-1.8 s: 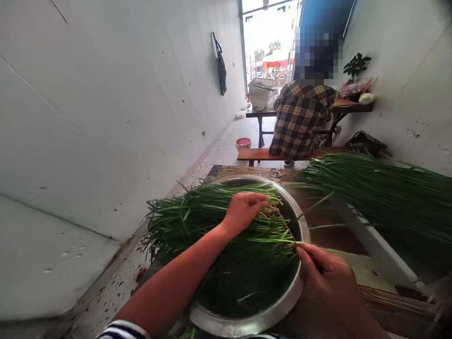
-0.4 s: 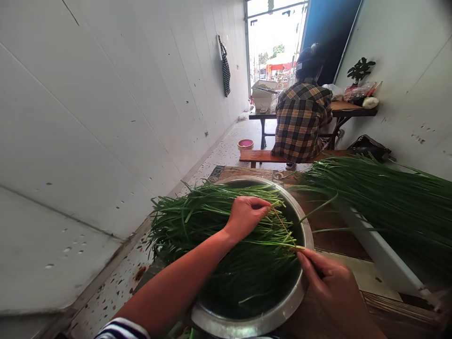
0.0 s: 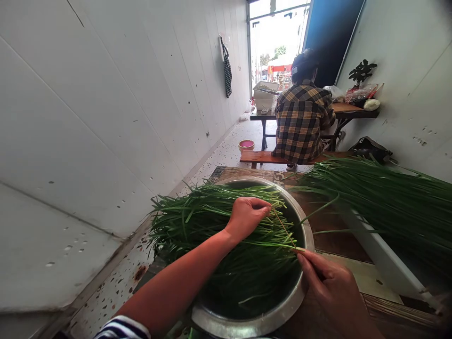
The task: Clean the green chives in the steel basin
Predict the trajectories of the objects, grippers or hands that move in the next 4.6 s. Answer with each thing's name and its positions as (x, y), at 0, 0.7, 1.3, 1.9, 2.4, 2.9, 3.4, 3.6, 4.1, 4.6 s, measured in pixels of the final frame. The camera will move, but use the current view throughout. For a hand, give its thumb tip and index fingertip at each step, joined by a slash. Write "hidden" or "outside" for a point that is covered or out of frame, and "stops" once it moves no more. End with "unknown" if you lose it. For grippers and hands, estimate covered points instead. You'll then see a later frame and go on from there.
bunch of green chives on a bamboo skewer: (277, 246) (277, 246) (278, 246) (278, 246) (292, 243) (284, 244) (283, 245) (282, 246) (281, 248) (281, 250)
single green chive stalk: (273, 206) (273, 207) (273, 208) (275, 209) (299, 236) hidden hidden hidden hidden hidden
left hand: (271, 209)/(273, 207) (272, 210)/(274, 208) (273, 209)/(274, 209) (276, 211)/(278, 210) (294, 241)/(306, 244) (260, 216)/(261, 214) (249, 212)/(248, 216) (254, 211)/(249, 215) (261, 212)/(262, 215) (275, 209)/(277, 207)
right hand: (298, 258)/(290, 251) (298, 257)/(291, 252) (298, 257)/(290, 252) (298, 258)/(292, 254) (305, 251)/(298, 248) (303, 253)/(296, 248) (303, 255)/(296, 248) (302, 254)/(295, 248) (302, 257)/(294, 250) (301, 259)/(293, 252)

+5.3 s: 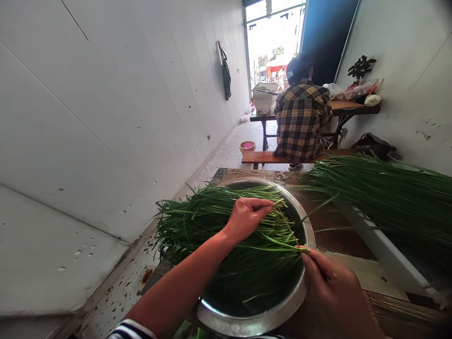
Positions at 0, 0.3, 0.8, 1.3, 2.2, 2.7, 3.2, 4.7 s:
bunch of green chives on a bamboo skewer: (284, 249) (284, 249) (283, 250) (284, 250) (284, 250) (289, 242) (282, 264) (283, 248)
single green chive stalk: (276, 204) (277, 204) (275, 205) (274, 206) (282, 213) hidden hidden hidden
left hand: (274, 209)/(275, 205) (273, 209)/(277, 206) (273, 207)/(277, 204) (273, 206)/(276, 205) (282, 218)/(287, 218) (269, 215)/(271, 219) (250, 300)/(244, 311) (260, 197)/(262, 196)
right hand: (302, 257)/(294, 250) (303, 257)/(295, 252) (302, 258)/(295, 253) (303, 258)/(295, 252) (304, 255)/(296, 253) (308, 254)/(303, 243) (304, 252)/(297, 239) (292, 227)/(284, 224)

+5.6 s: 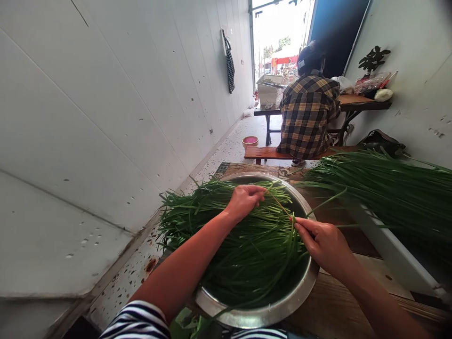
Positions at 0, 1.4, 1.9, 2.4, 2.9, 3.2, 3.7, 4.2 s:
bunch of green chives on a bamboo skewer: (287, 244) (288, 243) (288, 243) (287, 243) (287, 244) (287, 243) (287, 243) (287, 234)
single green chive stalk: (268, 190) (270, 187) (272, 187) (272, 188) (272, 188) (272, 188) (273, 189) (286, 200)
left hand: (265, 193)/(269, 192) (268, 190)/(270, 190) (269, 192)/(271, 191) (269, 191)/(271, 191) (268, 192)/(271, 191) (268, 192)/(271, 191) (271, 193)/(274, 192) (282, 201)/(287, 203)
right hand: (297, 226)/(289, 223) (300, 228)/(293, 222) (300, 228)/(291, 223) (300, 229)/(291, 223) (299, 228)/(291, 224) (300, 229)/(292, 224) (299, 228)/(290, 226) (301, 222)/(298, 215)

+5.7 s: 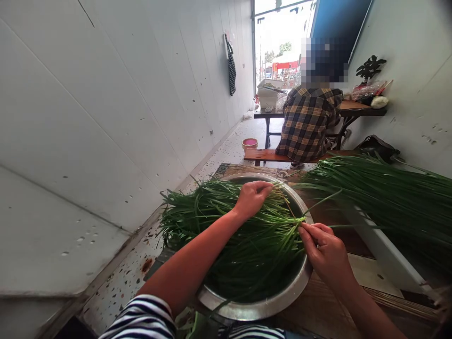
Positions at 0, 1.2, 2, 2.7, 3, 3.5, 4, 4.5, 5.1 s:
bunch of green chives on a bamboo skewer: (286, 237) (286, 237) (339, 226) (303, 235) (283, 237) (286, 244) (291, 241) (287, 240) (285, 242)
left hand: (273, 188)/(276, 187) (274, 192)/(279, 189) (264, 264)/(259, 262) (317, 296)/(323, 211) (280, 259)/(278, 251) (274, 215)/(278, 209) (281, 216)/(278, 224) (283, 206)/(286, 203) (284, 199)/(284, 199)
right hand: (299, 230)/(293, 227) (299, 230)/(292, 231) (385, 227)/(358, 224) (336, 232)/(320, 217) (305, 232)/(300, 220) (309, 239)/(301, 235) (305, 234)/(301, 239) (310, 239)/(303, 233) (307, 240)/(301, 232)

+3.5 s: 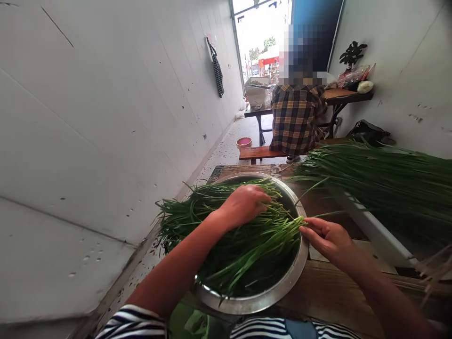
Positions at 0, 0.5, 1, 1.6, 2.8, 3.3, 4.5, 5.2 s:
left hand: (266, 210)/(270, 204) (274, 211)/(272, 219) (275, 201)/(279, 198) (274, 194)/(275, 193) stops

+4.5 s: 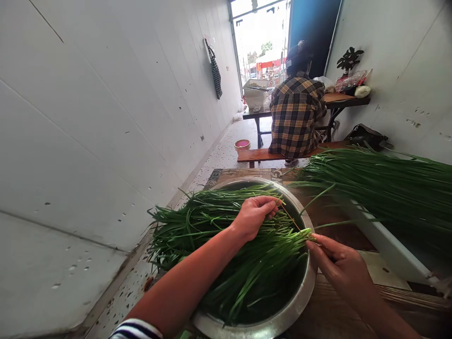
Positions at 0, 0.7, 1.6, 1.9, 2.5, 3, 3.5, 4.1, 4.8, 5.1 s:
single green chive stalk: (281, 202) (281, 202) (280, 201) (280, 201) (282, 203) (300, 229) hidden hidden hidden hidden
left hand: (281, 203)/(281, 203) (281, 202)/(281, 203) (280, 201)/(281, 203) (281, 202)/(281, 202) (282, 204)/(284, 204) (290, 223)/(301, 227) (270, 262)/(274, 260) (277, 212)/(279, 211) (282, 200)/(283, 204) (282, 199)/(282, 204)
right hand: (307, 244)/(298, 234) (306, 245)/(299, 236) (307, 245)/(298, 236) (306, 244)/(298, 236) (307, 245)/(298, 237) (308, 243)/(301, 229) (311, 234)/(307, 225) (309, 238)/(303, 228) (308, 242)/(301, 232) (308, 242)/(301, 232)

